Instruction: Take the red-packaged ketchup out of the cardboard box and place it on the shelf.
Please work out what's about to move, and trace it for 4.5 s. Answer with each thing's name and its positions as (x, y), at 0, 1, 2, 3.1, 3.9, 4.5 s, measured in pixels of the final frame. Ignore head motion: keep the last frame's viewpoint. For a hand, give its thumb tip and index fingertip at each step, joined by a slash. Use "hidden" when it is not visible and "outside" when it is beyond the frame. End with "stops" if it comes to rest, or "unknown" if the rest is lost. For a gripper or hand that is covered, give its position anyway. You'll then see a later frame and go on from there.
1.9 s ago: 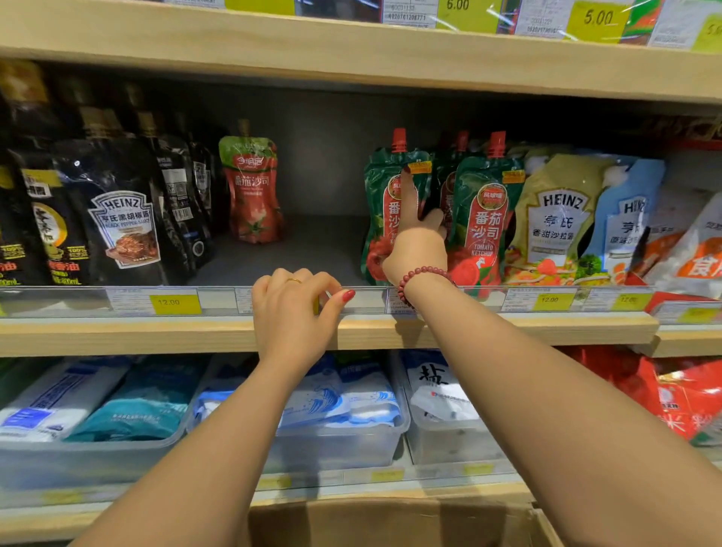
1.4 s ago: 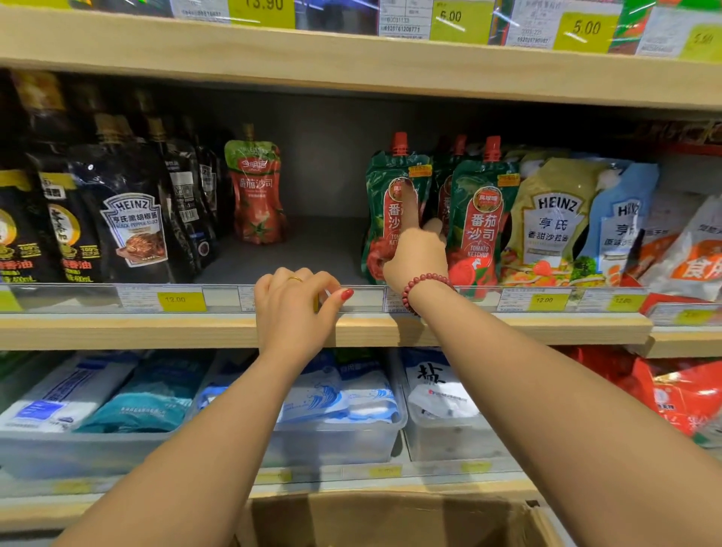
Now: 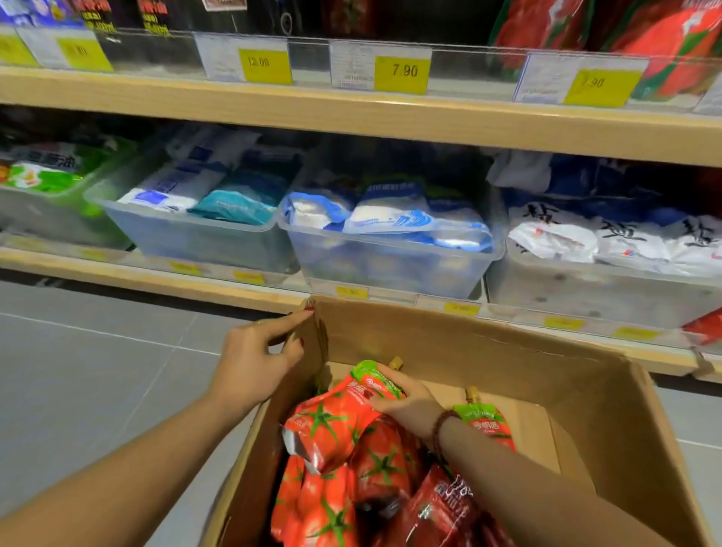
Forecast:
red ketchup pouch with green top: (338, 417) (363, 263) outside outside outside outside
left hand: (297, 341)/(308, 307) (345, 329)/(346, 223) outside (395, 34)/outside (417, 16)/outside (409, 7)/outside
right hand: (366, 405)/(373, 371) (381, 228)/(379, 174) (427, 44)/(431, 65) (424, 52)/(427, 65) (426, 37)/(426, 59) (424, 38)/(428, 61)

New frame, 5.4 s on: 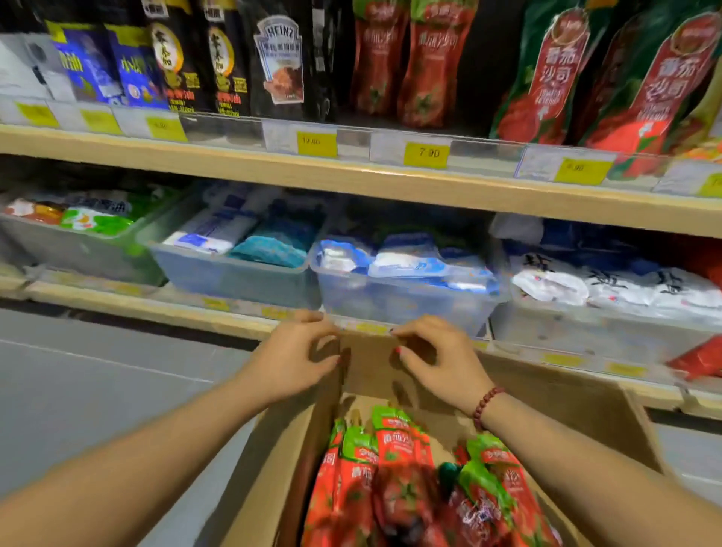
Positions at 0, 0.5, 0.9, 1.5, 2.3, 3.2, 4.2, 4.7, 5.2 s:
red ketchup pouch with green top: (400, 471) (400, 474) (401, 463) (416, 389) (396, 64) (435, 58) (434, 64) stops
left hand: (336, 361)/(341, 337) (324, 386)/(339, 348) (327, 383)/(340, 348) (378, 378)/(387, 310) (395, 143)/(392, 14) (437, 100)/(413, 12) (432, 105)/(417, 61) (419, 95)/(402, 85) (374, 295)/(369, 273)
right hand: (400, 350)/(394, 337) (393, 457)/(389, 410) (390, 453)/(385, 402) (423, 360)/(420, 322) (474, 89)/(471, 81) (462, 149)/(466, 156) (463, 147)/(466, 154) (463, 148)/(467, 155) (432, 253)/(435, 216)

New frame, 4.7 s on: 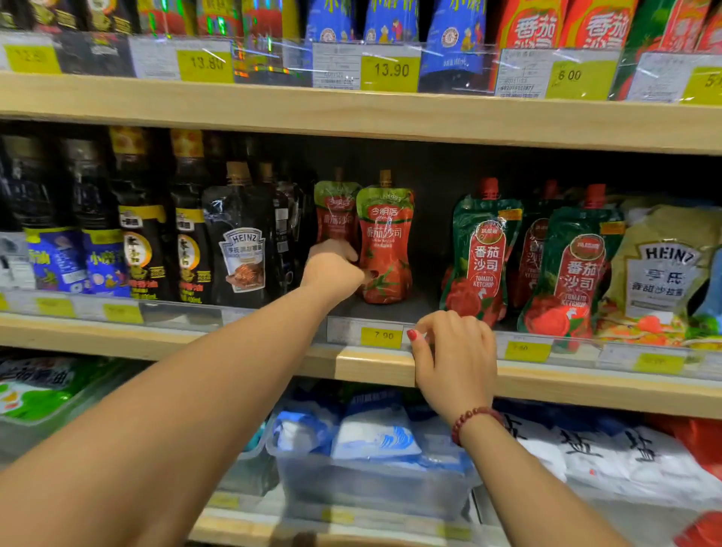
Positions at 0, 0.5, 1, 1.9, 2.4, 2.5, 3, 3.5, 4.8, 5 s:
red ketchup pouch with green top: outside outside outside outside outside outside (370, 408) (342, 269) (344, 252) (339, 251)
left hand: (372, 274)/(357, 265) (332, 503)/(327, 470) outside outside outside outside/(355, 534) (369, 445)/(359, 382) (344, 311)/(334, 273) (349, 301)/(331, 235) (324, 292)/(323, 215)
right hand: (415, 330)/(419, 336) (393, 451)/(394, 405) outside outside outside (368, 528)/(371, 506) (364, 336)/(360, 272) (417, 322)/(418, 338) stops

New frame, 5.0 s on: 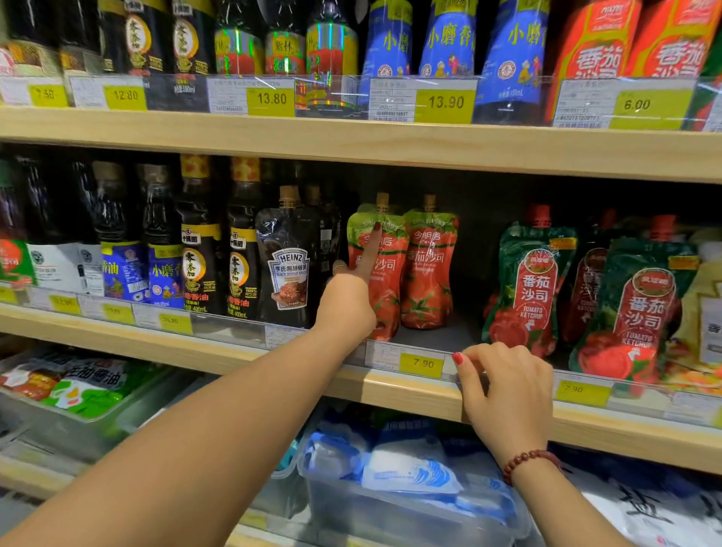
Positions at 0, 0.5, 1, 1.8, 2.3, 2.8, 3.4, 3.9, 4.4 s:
red ketchup pouch with green top: (378, 272) (366, 260) (366, 257) (363, 245) stops
red ketchup pouch with green top: outside outside outside outside outside outside outside outside (403, 404)
left hand: (363, 314)/(366, 237) (357, 294)/(364, 222) (365, 296)/(364, 226) outside/(357, 511) outside outside outside outside/(402, 473) (398, 409)/(398, 314)
right hand: (462, 354)/(464, 369) (464, 352)/(461, 366) (463, 353)/(461, 365) outside/(405, 537) outside outside outside (416, 436)/(402, 413) (459, 279)/(461, 234)

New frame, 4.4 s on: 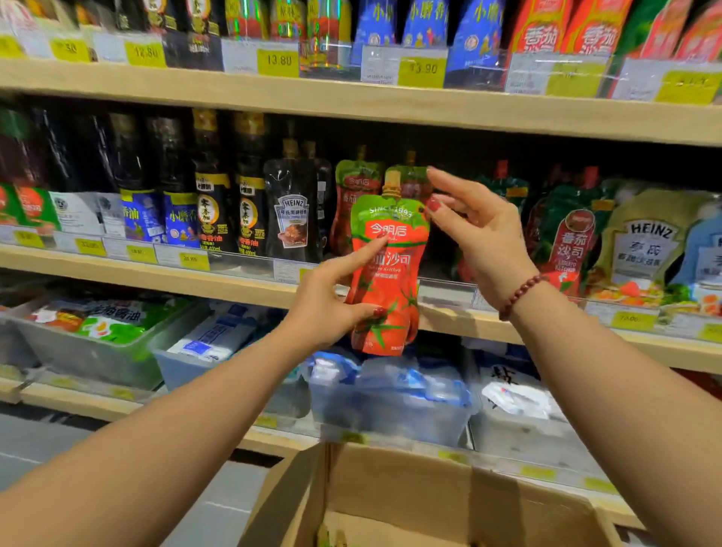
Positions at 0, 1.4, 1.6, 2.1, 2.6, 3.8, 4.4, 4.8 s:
red ketchup pouch with green top: (387, 274) (408, 220) stops
red ketchup pouch with green top: hidden hidden hidden hidden hidden outside outside (371, 494)
left hand: (383, 309)/(383, 235) (395, 269)/(394, 187) (386, 262)/(397, 186) (388, 260)/(395, 181) (386, 250)/(394, 181) (315, 491)/(324, 456) (313, 490)/(320, 455) (338, 443)/(336, 392)
right hand: (429, 208)/(431, 175) (446, 286)/(441, 287) (447, 286)/(441, 287) (448, 285)/(442, 286) (447, 287)/(442, 286) outside/(316, 539) outside (393, 452)/(385, 425)

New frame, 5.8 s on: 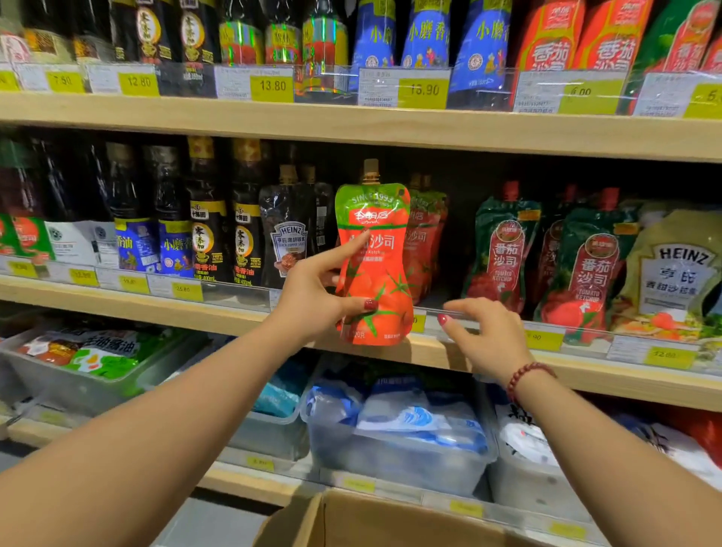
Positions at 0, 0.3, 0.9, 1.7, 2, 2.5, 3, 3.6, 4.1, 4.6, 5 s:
red ketchup pouch with green top: (373, 264) (373, 239) (365, 251) (354, 245) (341, 245) (356, 241) (359, 237) (357, 238) (357, 238) hidden hidden
left hand: (375, 305)/(370, 231) (374, 272)/(368, 207) (364, 279)/(359, 243) (368, 286)/(347, 231) (351, 282)/(337, 231) (352, 269)/(349, 214) (352, 259)/(351, 213) (361, 266)/(353, 248) (343, 516)/(350, 474) outside/(323, 524) outside/(323, 523)
right hand: (440, 317)/(440, 307) (441, 315)/(436, 318) (443, 319)/(437, 321) (443, 320)/(437, 320) (444, 320)/(438, 321) (443, 316)/(438, 320) (444, 318)/(439, 318) (443, 319)/(437, 316) (418, 476)/(411, 466) outside outside

